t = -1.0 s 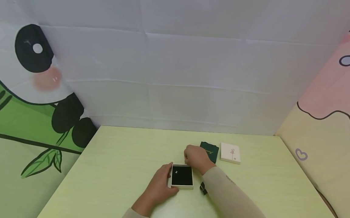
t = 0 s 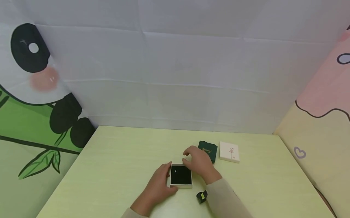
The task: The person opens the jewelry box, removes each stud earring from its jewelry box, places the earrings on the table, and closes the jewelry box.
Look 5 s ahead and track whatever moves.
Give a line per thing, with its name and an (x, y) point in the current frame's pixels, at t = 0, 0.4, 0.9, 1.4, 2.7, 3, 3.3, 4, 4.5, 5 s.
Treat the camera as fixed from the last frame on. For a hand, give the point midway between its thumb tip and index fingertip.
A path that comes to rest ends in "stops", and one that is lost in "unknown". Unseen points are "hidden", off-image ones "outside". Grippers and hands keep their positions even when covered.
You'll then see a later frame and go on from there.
small stud earring: (176, 172) (176, 172) (176, 172) (176, 172) (175, 172) (175, 173) (175, 173) (178, 171) (183, 162) (185, 150)
right hand: (179, 157) (178, 163) (177, 166) (173, 169) (170, 172) (170, 173) (171, 172) (174, 171) (178, 162) (180, 151)

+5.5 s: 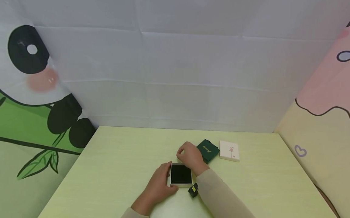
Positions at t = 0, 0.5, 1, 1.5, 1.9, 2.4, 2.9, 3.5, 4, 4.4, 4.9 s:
white box lid with flower print: (229, 151) (229, 151) (229, 151) (229, 151) (229, 151) (229, 151) (229, 151) (229, 151) (231, 162) (230, 162) (234, 161)
right hand: (174, 155) (174, 156) (174, 162) (174, 157) (178, 157) (197, 150) (224, 147) (222, 152) (219, 153) (219, 154) (224, 153)

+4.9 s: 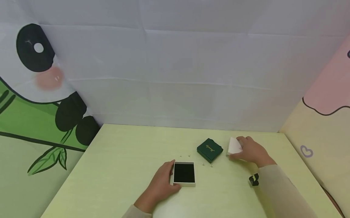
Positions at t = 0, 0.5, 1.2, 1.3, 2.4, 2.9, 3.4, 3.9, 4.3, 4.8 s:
white box lid with flower print: (237, 148) (229, 146) (214, 154) (213, 154) (190, 168) (185, 171) stops
right hand: (227, 148) (220, 146) (204, 153) (202, 154) (181, 167) (176, 171) (175, 170) (177, 173) stops

